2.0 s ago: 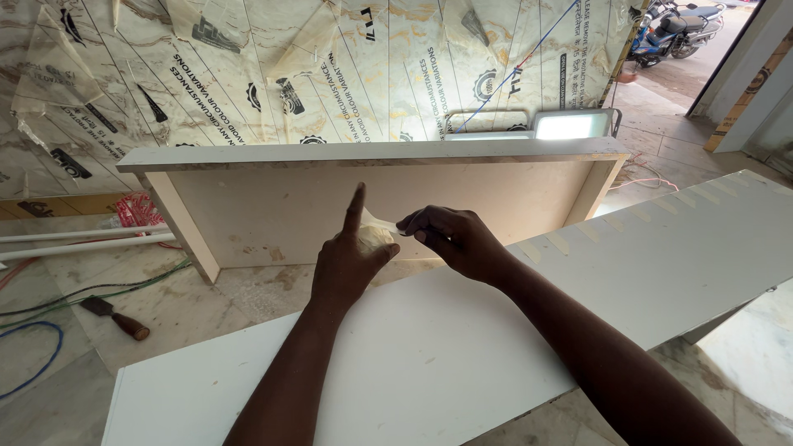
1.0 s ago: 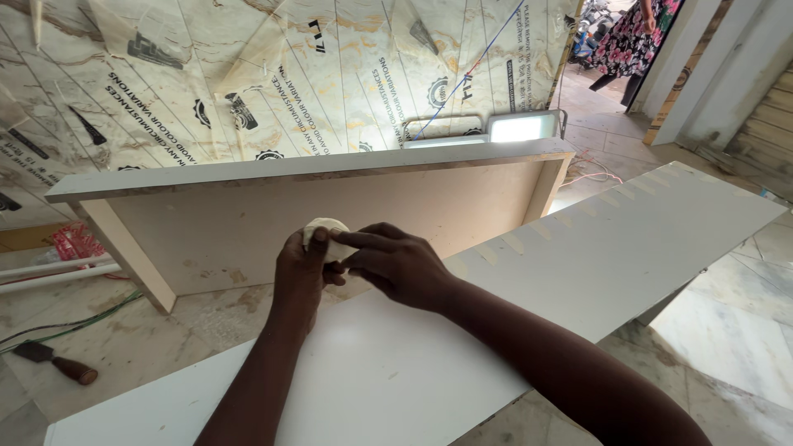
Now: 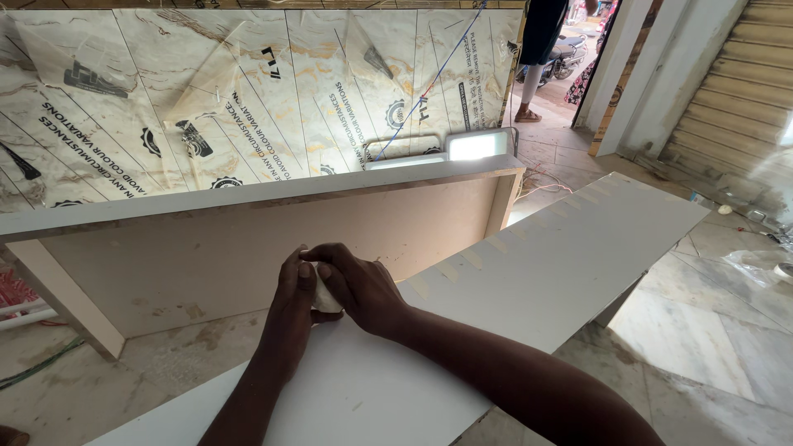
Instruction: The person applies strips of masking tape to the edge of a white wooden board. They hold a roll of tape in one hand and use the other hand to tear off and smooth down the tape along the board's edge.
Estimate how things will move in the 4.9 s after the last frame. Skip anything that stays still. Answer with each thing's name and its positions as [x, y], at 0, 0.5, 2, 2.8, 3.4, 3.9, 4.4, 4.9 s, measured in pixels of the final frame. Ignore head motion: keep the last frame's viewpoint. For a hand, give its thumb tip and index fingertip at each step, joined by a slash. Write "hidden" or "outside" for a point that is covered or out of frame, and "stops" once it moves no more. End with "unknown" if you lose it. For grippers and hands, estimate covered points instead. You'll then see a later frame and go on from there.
ball of cream masking tape: [325, 291] [330, 298] [404, 410] [302, 437] outside [326, 276] [329, 286] [338, 291]
long white wooden board with taped edge: [424, 344] [424, 344] [443, 328] [439, 363] outside stops
left hand: [302, 262]/[307, 247] [333, 293]/[338, 271] outside/[434, 424] outside/[337, 429] outside/[252, 426] [349, 273]/[335, 258] [349, 281]/[336, 267] [358, 290]/[345, 272]
right hand: [323, 267]/[315, 253] [354, 287]/[352, 265] [502, 353]/[472, 315] [508, 392]/[490, 351] outside/[419, 421] [348, 374]/[358, 374] [355, 372]/[358, 365] [360, 372]/[365, 367]

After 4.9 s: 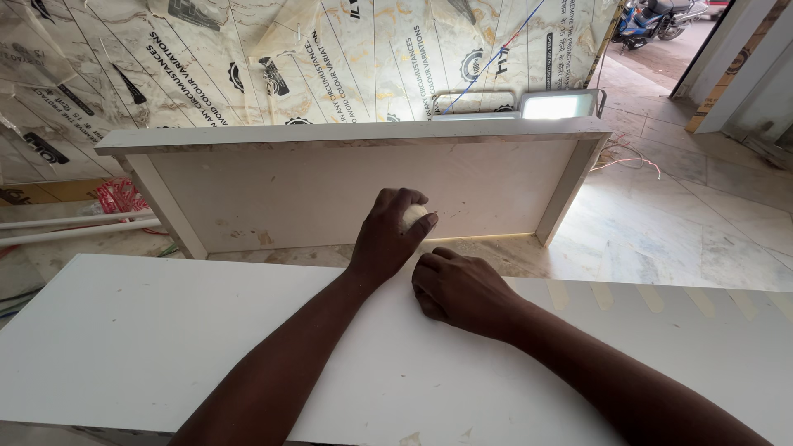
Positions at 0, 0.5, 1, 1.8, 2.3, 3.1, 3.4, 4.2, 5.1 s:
ball of cream masking tape: [413, 218] [400, 208] [407, 211] [394, 219] [400, 208] [387, 219] stops
short strip of masking tape: hidden [426, 285] [429, 259] [426, 195] [457, 203] [387, 202] [389, 204] [387, 214] hidden
left hand: [432, 219]/[421, 202] [426, 213]/[397, 192] [424, 216]/[420, 192] [378, 184]/[402, 198] [410, 206]/[404, 188] [368, 180]/[378, 189] [386, 185]/[403, 202] [386, 197]/[395, 204] [375, 199]/[387, 196]
right hand: [426, 294]/[431, 290] [421, 298]/[433, 279] [431, 243]/[441, 245] [452, 208]/[446, 204] [473, 194]/[461, 194] [413, 250]/[409, 242] [413, 247]/[410, 239] [407, 257]/[400, 250] [407, 271]/[395, 251]

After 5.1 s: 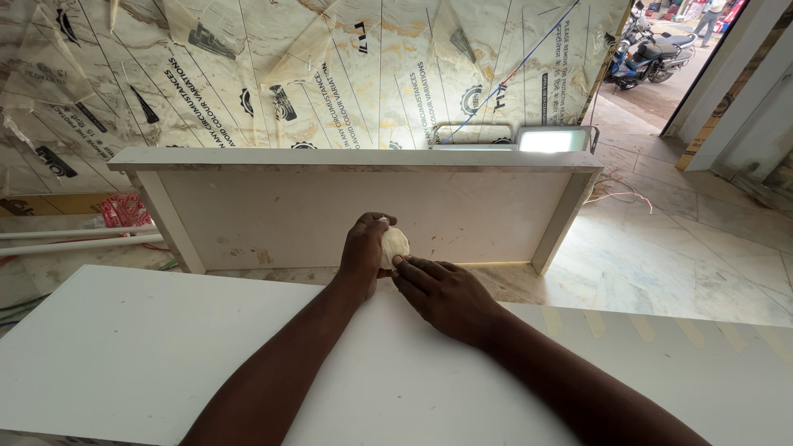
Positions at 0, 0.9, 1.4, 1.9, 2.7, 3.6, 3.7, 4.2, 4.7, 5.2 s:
ball of cream masking tape: [393, 248] [408, 240] [405, 243] [406, 244] [425, 245] [418, 249] [414, 241] [406, 244] [415, 252] [402, 238]
left hand: [381, 223]/[393, 221] [398, 207]/[406, 214] [395, 213]/[401, 225] [398, 213]/[406, 222] [413, 221]/[415, 214] [436, 241]/[424, 233] [433, 250]/[423, 226] [429, 242]/[417, 236] [419, 230]/[424, 220] [434, 249]/[400, 223]
right hand: [410, 293]/[400, 273] [416, 260]/[424, 266] [419, 267]/[420, 271] [418, 264]/[430, 266] [410, 262]/[428, 235] [411, 274]/[428, 241] [421, 261]/[438, 233] [424, 259]/[435, 226] [412, 267]/[420, 241] [423, 277]/[439, 294]

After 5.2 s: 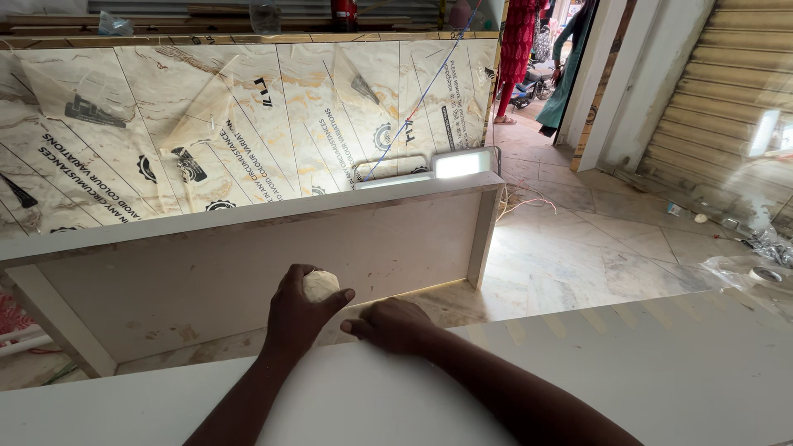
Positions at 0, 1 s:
ball of cream masking tape: [320, 287] [342, 294]
left hand: [352, 292]/[316, 272] [369, 304]/[342, 274]
right hand: [346, 322]/[367, 336] [377, 344]/[381, 340]

